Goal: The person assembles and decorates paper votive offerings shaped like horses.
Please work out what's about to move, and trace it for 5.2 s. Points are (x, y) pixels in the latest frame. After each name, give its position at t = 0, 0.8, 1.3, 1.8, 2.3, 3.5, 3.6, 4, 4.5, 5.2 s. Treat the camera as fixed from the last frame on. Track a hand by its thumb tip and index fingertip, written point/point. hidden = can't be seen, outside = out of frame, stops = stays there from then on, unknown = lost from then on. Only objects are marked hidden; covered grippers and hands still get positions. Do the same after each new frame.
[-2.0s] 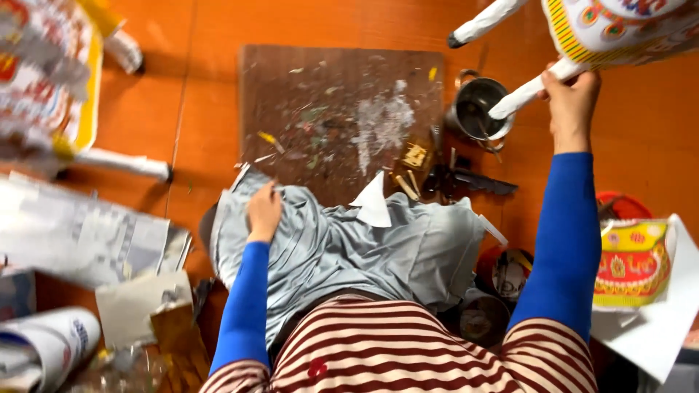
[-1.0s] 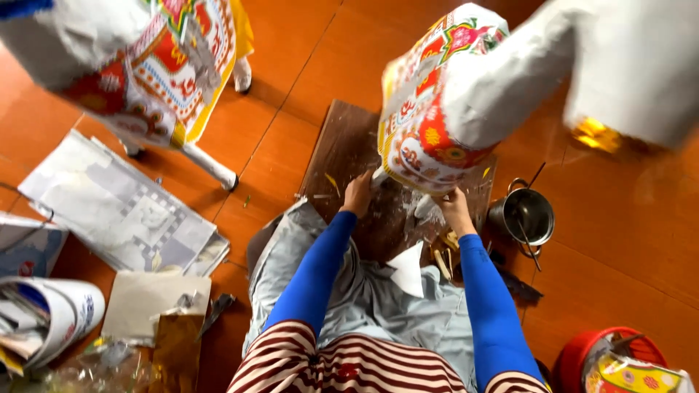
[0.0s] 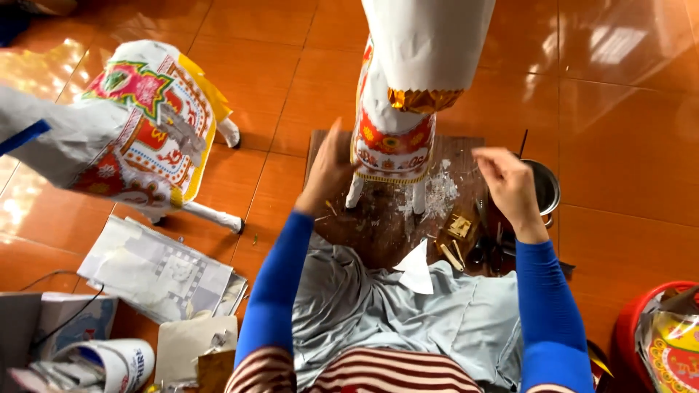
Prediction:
decorated white paper horse with gold muzzle: (398, 115) (397, 106) (383, 121) (393, 123) (410, 125) (393, 141) (387, 144) (388, 140) stops
long-handled glue brush: (536, 208) (536, 208) (529, 190) (516, 203) (537, 57) (564, 21) (465, 5) (392, 35) (514, 29) (592, 24)
left hand: (361, 164)/(337, 123) (405, 87)/(364, 22) (339, 98)/(309, 42) (379, 77)/(358, 20) (400, 81)/(381, 23) (402, 87)/(389, 26) (405, 88)/(397, 34) (417, 92)/(418, 49) (412, 88)/(414, 43) (404, 88)/(405, 43)
right hand: (481, 162)/(476, 154) (451, 126)/(485, 71) (525, 209)/(533, 197) (529, 220)/(530, 216) (564, 129)/(558, 116) (612, 59)/(598, 52) (638, 34)/(607, 7) (581, 11)/(544, 6) outside (663, 55)/(648, 54)

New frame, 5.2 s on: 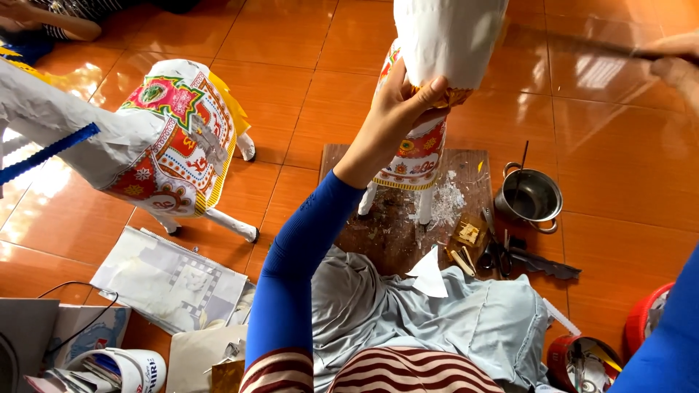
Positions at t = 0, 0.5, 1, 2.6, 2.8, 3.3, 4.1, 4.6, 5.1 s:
decorated white paper horse with gold muzzle: (421, 133) (420, 133) (417, 130) (415, 107) (414, 112) (420, 111) (420, 109) (431, 111) (428, 112)
long-handled glue brush: (584, 46) hidden hidden (573, 93) (566, 122) (552, 140) (544, 129) (497, 115) (467, 111)
left hand: (439, 83)/(436, 54) (437, 80)/(435, 51) (431, 81)/(422, 49) (389, 124)/(408, 113) (416, 137)/(422, 102) (422, 127)/(429, 83) (424, 119)/(440, 87) (425, 119)/(437, 77) (432, 129)/(425, 84)
right hand: (643, 72)/(631, 72) (614, 48)/(599, 42) (653, 16)/(637, 31) (680, 120)/(667, 115) (647, 147)/(646, 141) (621, 161)/(623, 154) (589, 148)/(592, 144) (526, 154)/(515, 149) (471, 159)/(462, 156)

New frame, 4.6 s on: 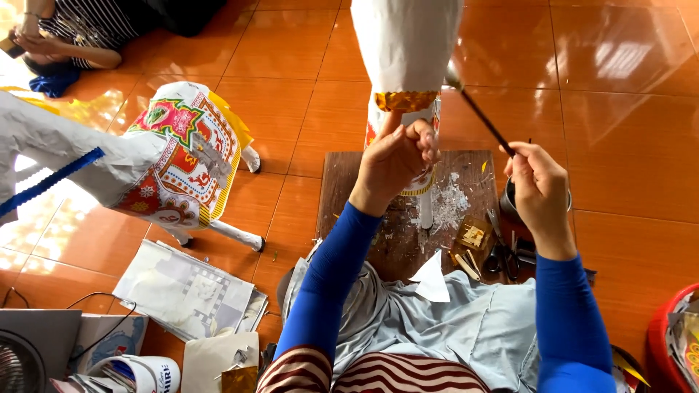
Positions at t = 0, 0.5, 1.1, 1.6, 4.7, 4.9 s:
decorated white paper horse with gold muzzle: (406, 118) (406, 119) (418, 121) (418, 125) (394, 131) (394, 131)
long-handled glue brush: (482, 116) (455, 112) (461, 92) (447, 95) hidden hidden
left hand: (399, 127)/(411, 83) (414, 135)/(400, 91) (400, 128)/(394, 88) (401, 131)/(394, 90) (354, 234)/(354, 226) (372, 257)/(375, 249)
right hand: (513, 155)/(503, 150) (459, 162)/(450, 159) (461, 138)/(461, 134) (454, 131)/(443, 134) (596, 180)/(594, 169) (537, 231)/(543, 221)

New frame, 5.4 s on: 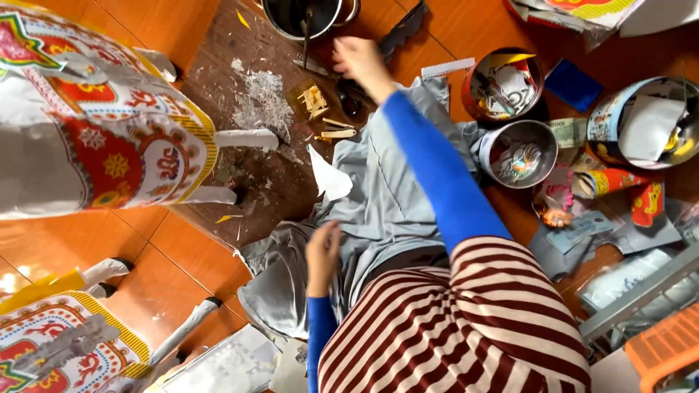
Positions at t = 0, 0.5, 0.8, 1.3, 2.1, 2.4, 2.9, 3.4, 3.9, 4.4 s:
blue foil strip with white backing: (448, 68) (396, 45) (330, 122) (281, 226) (163, 260) (93, 308) outside outside outside outside
left hand: (340, 231)/(338, 220) (327, 211)/(326, 201) (316, 188)/(309, 173) (270, 209)/(268, 209) (65, 320)/(61, 318) outside outside outside outside outside
right hand: (337, 42)/(335, 41) (403, 53)/(409, 49) (343, 111)/(338, 108) (296, 191)/(293, 197) (273, 181)/(265, 179) (275, 118)/(266, 120) outside outside outside outside

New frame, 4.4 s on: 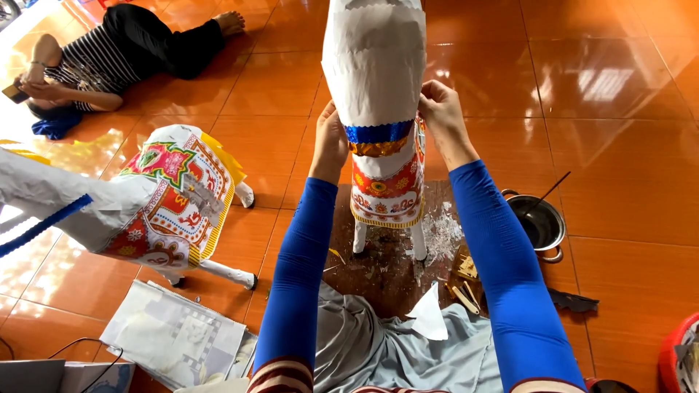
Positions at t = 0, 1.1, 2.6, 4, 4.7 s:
decorated white paper horse with gold muzzle: (387, 164) (387, 164) (389, 180) (398, 184) (400, 184)
blue foil strip with white backing: (379, 132) (429, 120) (345, 158) (380, 151) (391, 148)
left hand: (346, 103)/(349, 94) (377, 89)/(375, 88) (391, 177)/(392, 191) (348, 133)/(355, 119) (358, 135)/(360, 119)
right hand: (409, 87)/(410, 94) (403, 124)/(400, 132) (487, 235)/(487, 239) (424, 102)/(422, 107) (439, 125)/(432, 106)

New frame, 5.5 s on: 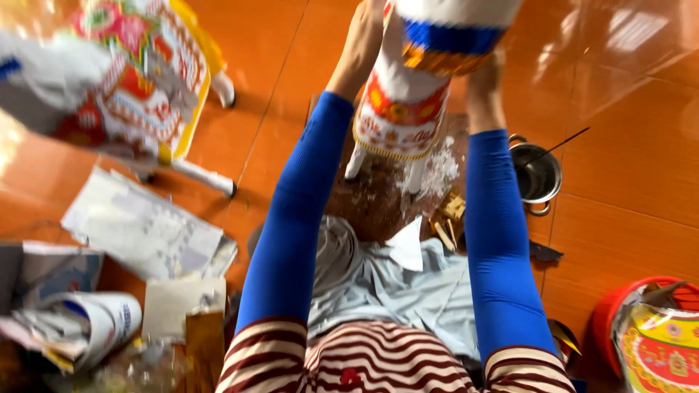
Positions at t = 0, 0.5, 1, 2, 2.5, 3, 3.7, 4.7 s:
white paper triangle: (406, 247) (406, 247) (406, 247) (410, 232) (408, 225) (381, 241) (387, 234) (381, 236)
left hand: outside/(389, 5) (220, 202)/(223, 197) (231, 222)/(229, 222) (308, 189)/(307, 185) (372, 223)/(375, 230) (385, 230)/(388, 222) (380, 235)/(383, 224) (374, 244)/(386, 235)
right hand: (488, 49)/(488, 33) (434, 219)/(428, 217) (396, 227)/(394, 222) (411, 242)/(416, 238) (416, 240)/(424, 219) (399, 234)/(399, 222) (413, 222)/(415, 222) (408, 244)/(409, 240)

